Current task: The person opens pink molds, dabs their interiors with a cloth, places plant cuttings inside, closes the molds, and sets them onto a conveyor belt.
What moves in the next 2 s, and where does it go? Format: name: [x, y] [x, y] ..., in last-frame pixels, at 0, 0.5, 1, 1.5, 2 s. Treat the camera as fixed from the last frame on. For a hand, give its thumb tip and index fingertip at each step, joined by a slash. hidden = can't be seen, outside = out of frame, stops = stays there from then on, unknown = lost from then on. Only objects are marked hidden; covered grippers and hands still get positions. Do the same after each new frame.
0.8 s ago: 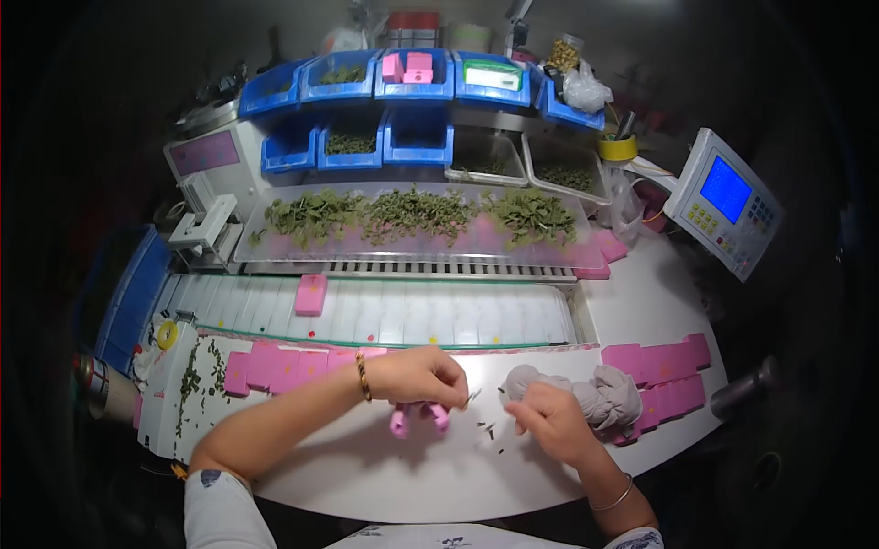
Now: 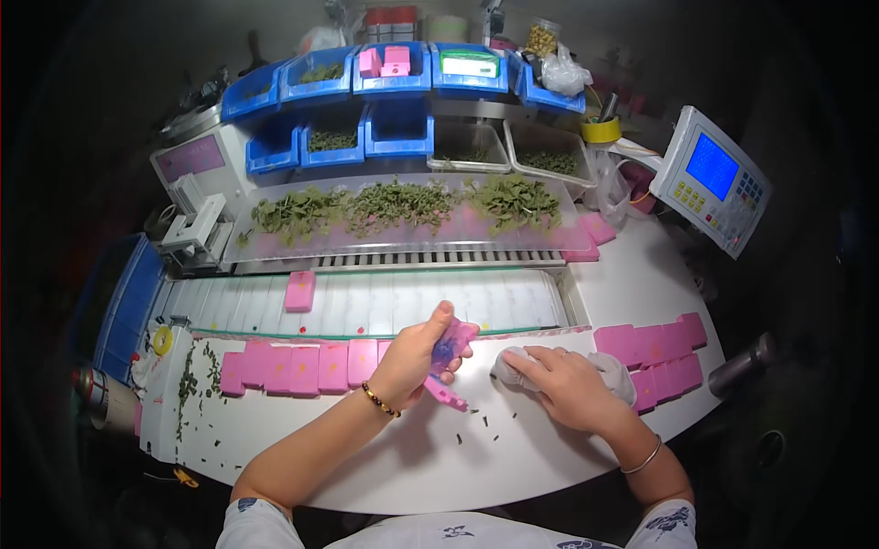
pink hinged mold: [448, 361] [442, 390] [377, 325] [428, 376] [401, 367]
small white cloth pad: [511, 366] [454, 375] [497, 365] hidden hidden
left hand: [444, 303]/[471, 330] [427, 330]/[453, 333] [349, 291]/[374, 297] [427, 370]/[417, 360] [367, 375]/[379, 358]
right hand: [539, 390]/[510, 359] [505, 408]/[470, 374] [526, 393]/[501, 361] [443, 407]/[442, 356] [422, 361]/[419, 345]

